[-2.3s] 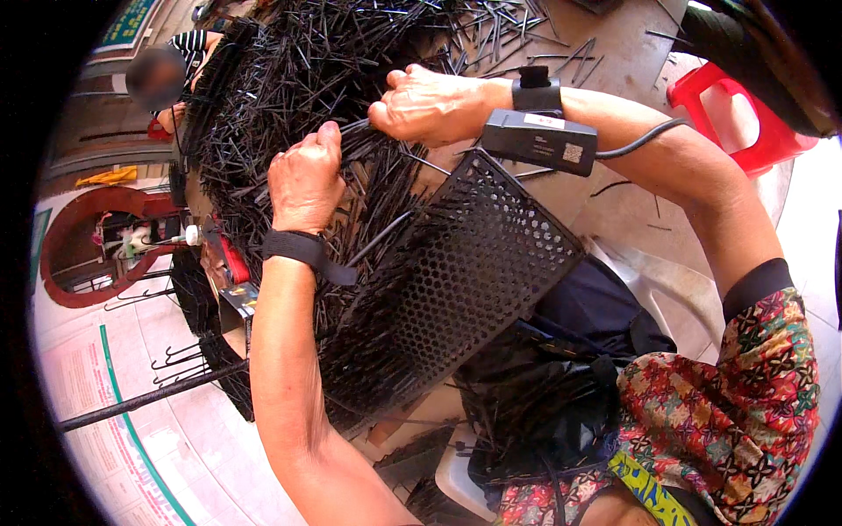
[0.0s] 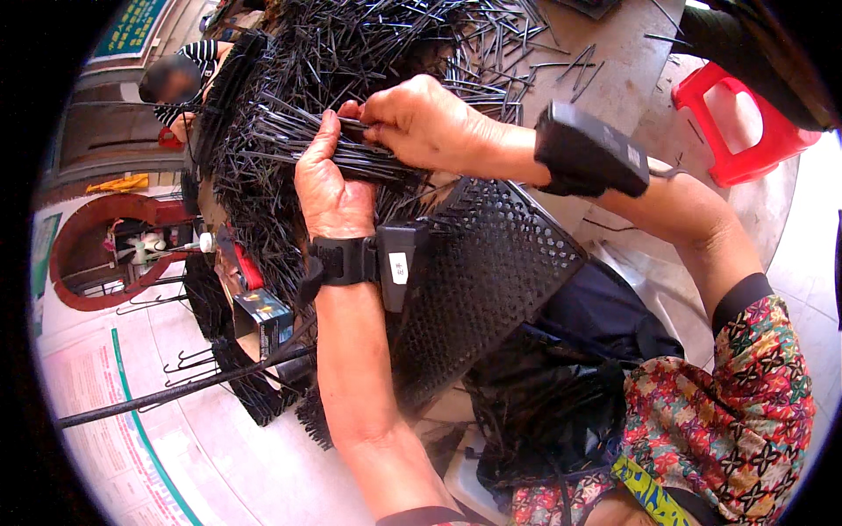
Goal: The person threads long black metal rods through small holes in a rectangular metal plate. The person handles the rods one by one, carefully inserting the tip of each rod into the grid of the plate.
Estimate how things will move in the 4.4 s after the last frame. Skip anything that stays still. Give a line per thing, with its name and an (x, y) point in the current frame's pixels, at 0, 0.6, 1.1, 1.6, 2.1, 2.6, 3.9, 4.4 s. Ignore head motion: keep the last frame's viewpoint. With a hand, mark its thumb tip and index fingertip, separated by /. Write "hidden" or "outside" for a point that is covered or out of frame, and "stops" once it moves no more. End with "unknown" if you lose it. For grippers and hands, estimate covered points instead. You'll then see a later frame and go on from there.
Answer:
bundle of black metal rods: (337, 145) (434, 288) (513, 361) (519, 351) (536, 363) (478, 359) (473, 359) (503, 372)
left hand: (324, 114)/(340, 111) (469, 281)/(460, 255) (531, 348)/(533, 329) (533, 342)/(539, 324) (537, 350)/(544, 333) (462, 336)/(480, 353) (507, 355)/(499, 344) (535, 387)/(529, 371)
right hand: (366, 140)/(370, 128) (393, 205)/(398, 165) (428, 303)/(436, 307) (434, 305)/(450, 305) (466, 357)/(483, 342) (464, 279)/(466, 277) (499, 308)/(506, 331) (470, 342)/(456, 331)

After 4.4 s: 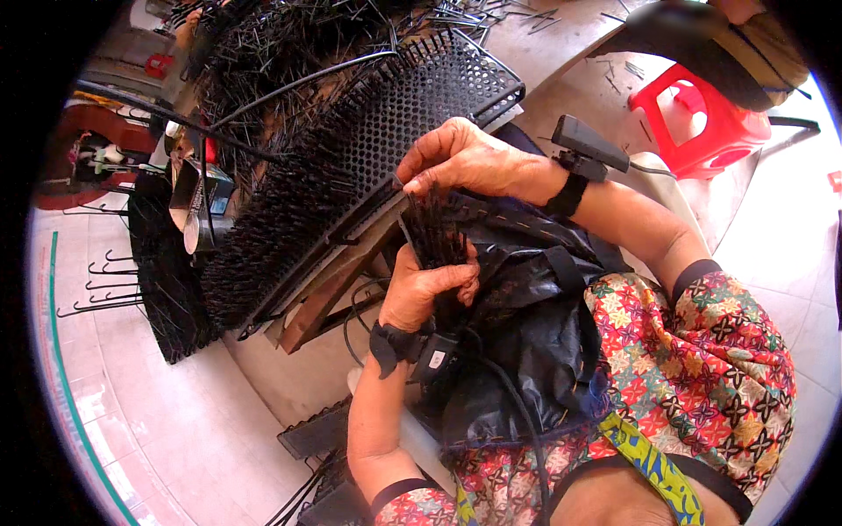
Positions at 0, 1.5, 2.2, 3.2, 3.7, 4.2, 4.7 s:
bundle of black metal rods: (437, 243) (397, 268) (396, 263) (401, 264) (413, 258) (411, 257) (404, 268)
thin black metal rod: (424, 213) (338, 129) hidden hidden hidden hidden hidden
thin black metal rod: hidden hidden (415, 234) (336, 153) hidden hidden hidden
thin black metal rod: hidden hidden hidden hidden (391, 222) (389, 160) (343, 137)
left hand: (472, 268)/(467, 253) (412, 247)/(405, 233) (408, 240)/(404, 230) (425, 244)/(418, 236) (436, 241)/(428, 232) (435, 241)/(427, 232) (424, 246)/(417, 234)
right hand: (410, 187)/(397, 180) (339, 123)/(331, 110) (388, 203)/(388, 198) (333, 144)/(332, 134) (370, 202)/(375, 194) (372, 118)/(370, 123) (342, 119)/(337, 110)

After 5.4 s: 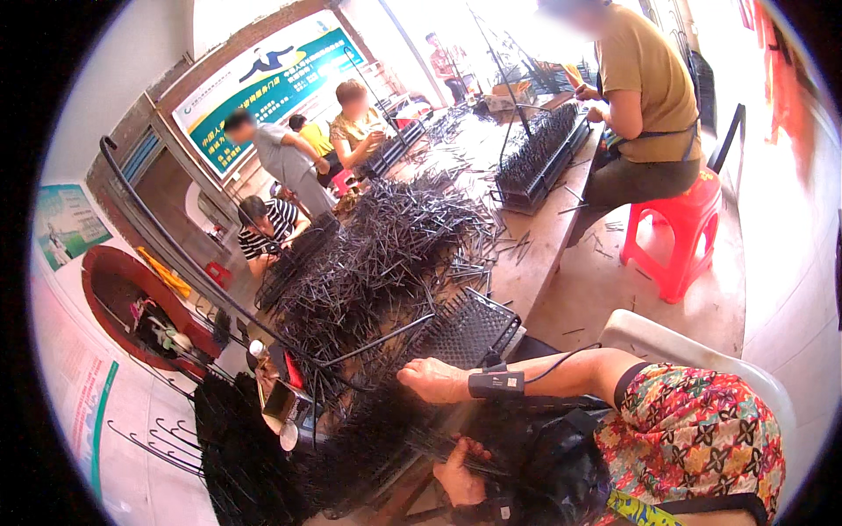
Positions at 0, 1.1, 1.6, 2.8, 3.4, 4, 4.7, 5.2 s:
bundle of black metal rods: (460, 456) (413, 463) (437, 453) (460, 446) (437, 458) (399, 465) (461, 443) (461, 450)
left hand: (465, 441)/(458, 435) (409, 445)/(408, 441) (457, 434)/(452, 430) (481, 431)/(478, 422) (458, 439)/(464, 445) (414, 446)/(415, 448) (484, 434)/(483, 437) (478, 438)/(477, 435)
right hand: (413, 386)/(407, 379) (445, 437)/(439, 467) (444, 432)/(431, 444) (460, 456)/(454, 440) (484, 416)/(488, 417) (491, 399)/(486, 396) (502, 411)/(496, 406) (504, 412)/(474, 398)

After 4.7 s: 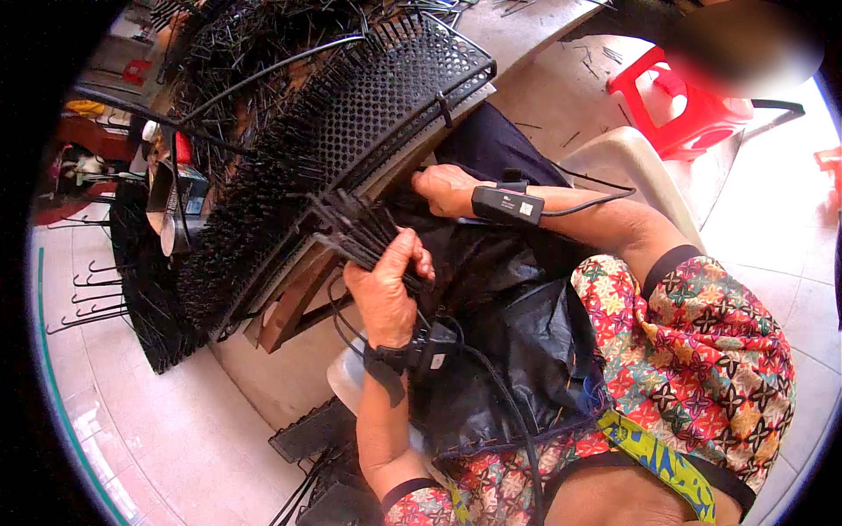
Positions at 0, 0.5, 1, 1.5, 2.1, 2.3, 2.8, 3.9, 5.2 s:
bundle of black metal rods: (372, 241) (371, 250) (366, 252) (367, 253) (365, 256) (373, 249) (364, 253) (369, 251) (362, 255)
thin black metal rod: hidden (415, 188) (352, 74) (321, 92) hidden hidden hidden hidden hidden
thin black metal rod: hidden hidden hidden hidden hidden (404, 222) (349, 74) hidden hidden
left hand: (409, 231)/(407, 235) (398, 234)/(396, 230) (396, 238)/(393, 235) (395, 238)/(395, 236) (397, 238)/(393, 227) (400, 231)/(396, 220) (394, 237)/(389, 231) (396, 234)/(392, 222) (394, 237)/(386, 232)
right hand: (432, 198)/(425, 189) (439, 201)/(400, 172) (350, 68)/(349, 40) (319, 80)/(311, 61) (354, 188)/(353, 173) (383, 203)/(380, 193) (335, 53)/(335, 43) (378, 202)/(380, 199) (346, 157)/(347, 144)

